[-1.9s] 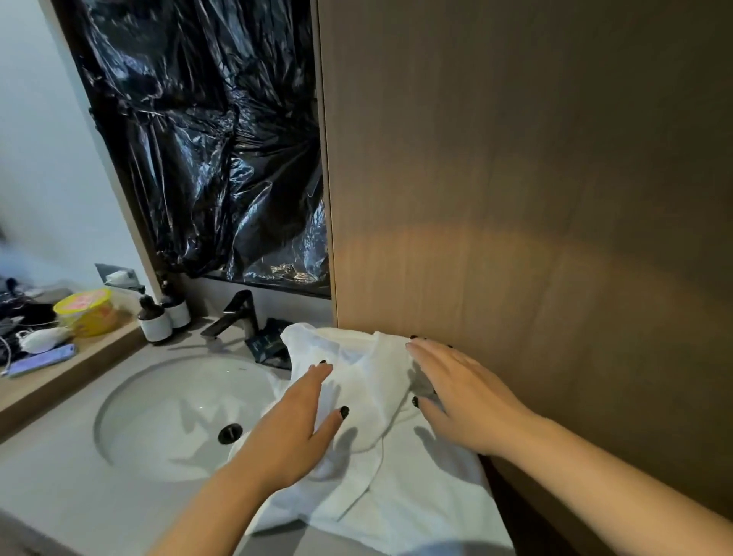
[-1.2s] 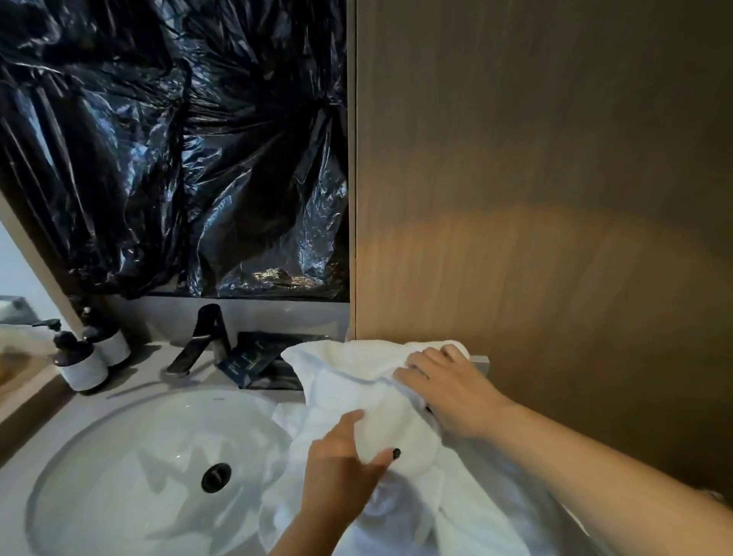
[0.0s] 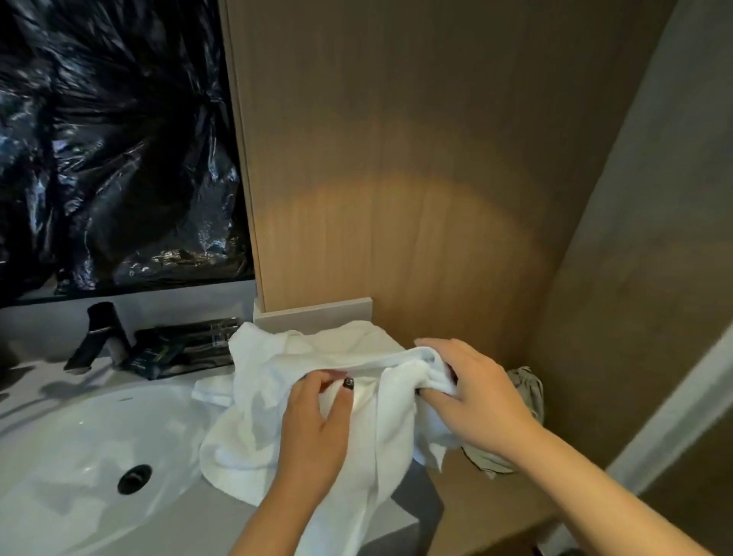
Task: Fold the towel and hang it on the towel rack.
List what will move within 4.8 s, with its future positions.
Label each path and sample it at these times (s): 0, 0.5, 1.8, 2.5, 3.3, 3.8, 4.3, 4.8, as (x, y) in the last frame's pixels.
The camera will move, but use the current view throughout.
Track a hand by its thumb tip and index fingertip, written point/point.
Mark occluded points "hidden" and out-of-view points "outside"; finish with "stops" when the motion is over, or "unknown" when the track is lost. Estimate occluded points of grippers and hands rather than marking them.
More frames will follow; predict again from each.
white hand towel: (372, 430) outside outside outside outside outside outside outside
left hand: (342, 380)/(344, 370) (497, 555)/(509, 519) outside (263, 484)/(268, 502) outside outside (352, 497)/(358, 526) (321, 547)/(302, 500)
right hand: (412, 381)/(410, 342) (531, 536)/(528, 502) (489, 449)/(496, 459) (513, 439)/(513, 469) (395, 499)/(395, 516) (447, 543)/outside outside (538, 539)/(507, 527)

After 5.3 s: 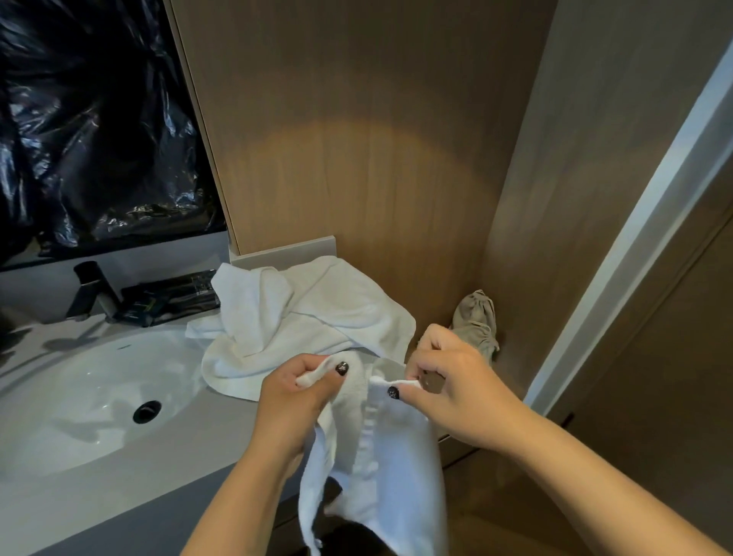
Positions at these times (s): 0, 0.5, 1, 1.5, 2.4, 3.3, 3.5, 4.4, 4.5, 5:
white hand towel: (378, 459) (372, 467) (390, 477) (400, 475) (413, 396) (389, 390) (400, 400) (346, 408) (333, 395) (309, 349)
left hand: (341, 369)/(338, 367) (353, 366)/(353, 368) (363, 392)/(377, 353) (368, 375)/(390, 341) (398, 395)/(386, 411) (265, 331)/(264, 350) (262, 329)/(254, 351) (214, 376)/(209, 389) (199, 360)/(202, 372) (200, 307)/(207, 305)
right hand: (392, 385)/(412, 392) (384, 400)/(380, 395) (387, 379)/(382, 381) (388, 366)/(377, 352) (419, 253)/(413, 255) (507, 278)/(505, 284) (502, 274)/(498, 282) (428, 302)/(423, 303) (416, 292)/(409, 292) (368, 263)/(367, 257)

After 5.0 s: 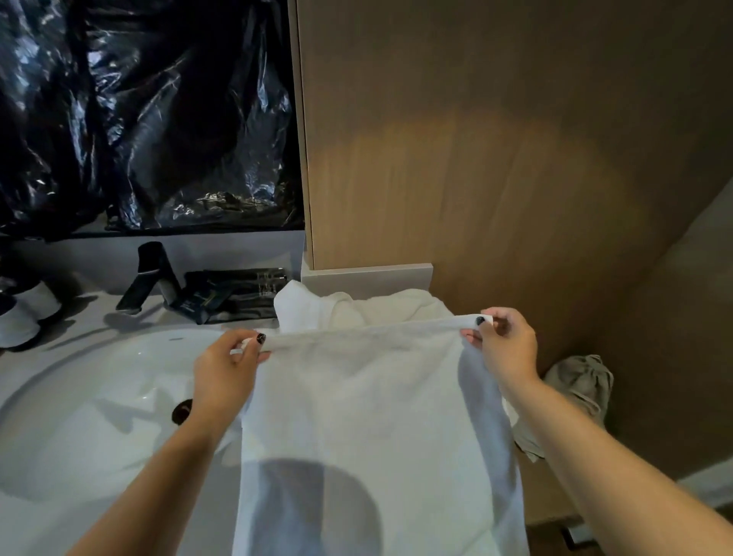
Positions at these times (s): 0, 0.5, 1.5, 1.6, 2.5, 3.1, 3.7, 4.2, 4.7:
white hand towel: (378, 441) (369, 412) (374, 423) (375, 429) (385, 452) (378, 470) (367, 487) (376, 476) (390, 489)
left hand: (254, 339)/(262, 339) (354, 369)/(360, 336) (349, 440)/(338, 399) (345, 480)/(335, 438) outside outside outside outside outside
right hand: (477, 322)/(479, 315) (395, 362)/(391, 329) (383, 465)/(383, 421) (368, 503)/(369, 461) outside/(383, 533) outside outside outside outside/(574, 534)

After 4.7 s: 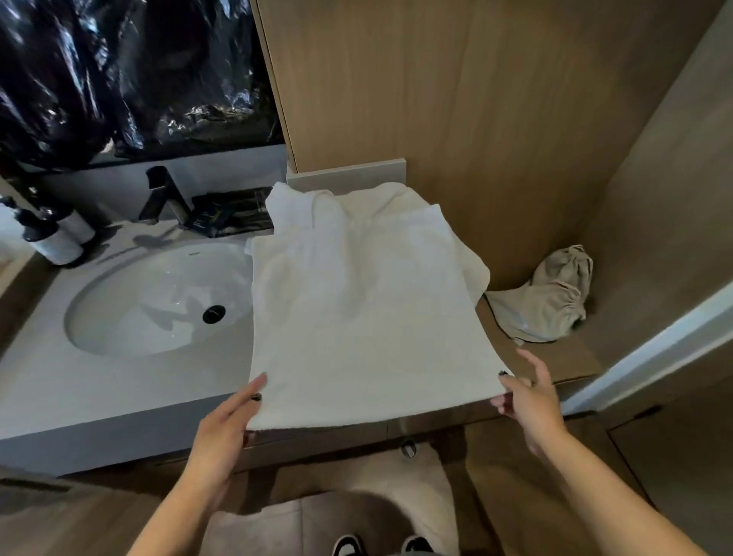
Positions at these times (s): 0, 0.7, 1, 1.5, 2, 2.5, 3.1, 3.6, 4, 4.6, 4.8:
white hand towel: (366, 327) (373, 309) (363, 299) (350, 281) (347, 283) (342, 282) (331, 388) (286, 351) (290, 358) (280, 350) (283, 356)
left hand: (256, 399)/(264, 373) (256, 404)/(261, 401) (239, 346)/(248, 344) (242, 269)/(248, 288) (255, 260)/(265, 266) (239, 279)/(251, 286) (189, 383)/(202, 384) (177, 330)/(179, 315) (203, 331)/(195, 313) (252, 354)/(251, 320) (236, 351)/(227, 316)
right hand: (501, 377)/(514, 349) (511, 334)/(508, 329) (491, 281)/(484, 281) (446, 218)/(441, 222) (425, 227)/(423, 225) (440, 234)/(437, 232) (439, 316)/(432, 311) (389, 292)/(387, 302) (378, 306)/(389, 297) (289, 357)/(301, 321) (335, 342)/(354, 306)

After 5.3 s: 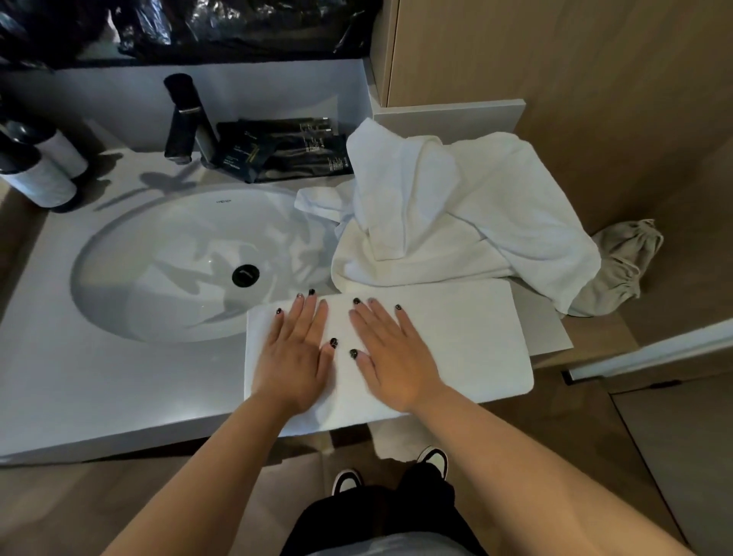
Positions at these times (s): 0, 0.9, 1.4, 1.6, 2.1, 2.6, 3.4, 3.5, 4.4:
left hand: (327, 343)/(315, 300) (263, 429)/(239, 419) (283, 422)/(291, 412) (276, 414)/(282, 405) (274, 421)/(275, 421) (270, 422)/(257, 370) (265, 388)/(271, 384) (256, 378)/(265, 376) (256, 331)/(253, 350)
right hand: (360, 349)/(358, 311) (338, 429)/(329, 429) (317, 414)/(307, 407) (341, 407)/(347, 390) (443, 392)/(451, 385) (513, 387)/(538, 348) (537, 387)/(508, 352) (529, 381)/(510, 353) (521, 330)/(521, 345)

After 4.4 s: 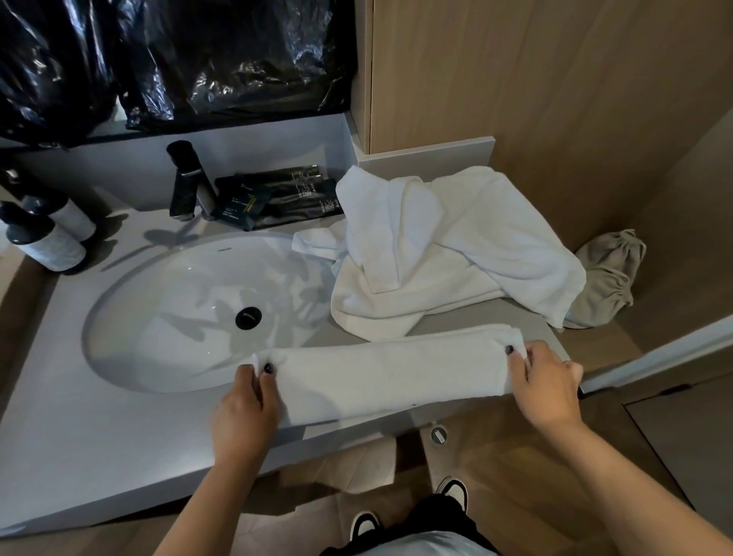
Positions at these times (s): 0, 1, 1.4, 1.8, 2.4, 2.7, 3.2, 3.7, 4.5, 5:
white hand towel: (389, 374) (399, 370) (388, 372) (391, 372) (388, 373) (408, 373) (447, 389) (651, 405) outside hidden
left hand: (264, 372)/(261, 391) (364, 371)/(365, 336) (352, 373)/(331, 334) (329, 380)/(299, 344) (315, 393)/(299, 353) (324, 403)/(309, 364) (383, 420)/(371, 390) (677, 449)/(639, 398) unknown
right hand: (518, 348)/(520, 363) (489, 331)/(494, 311) (386, 370)/(385, 329) (444, 354)/(459, 308) (454, 338)/(483, 300) (463, 384)/(512, 369) (474, 397)/(471, 384) (727, 478)/(693, 422) unknown

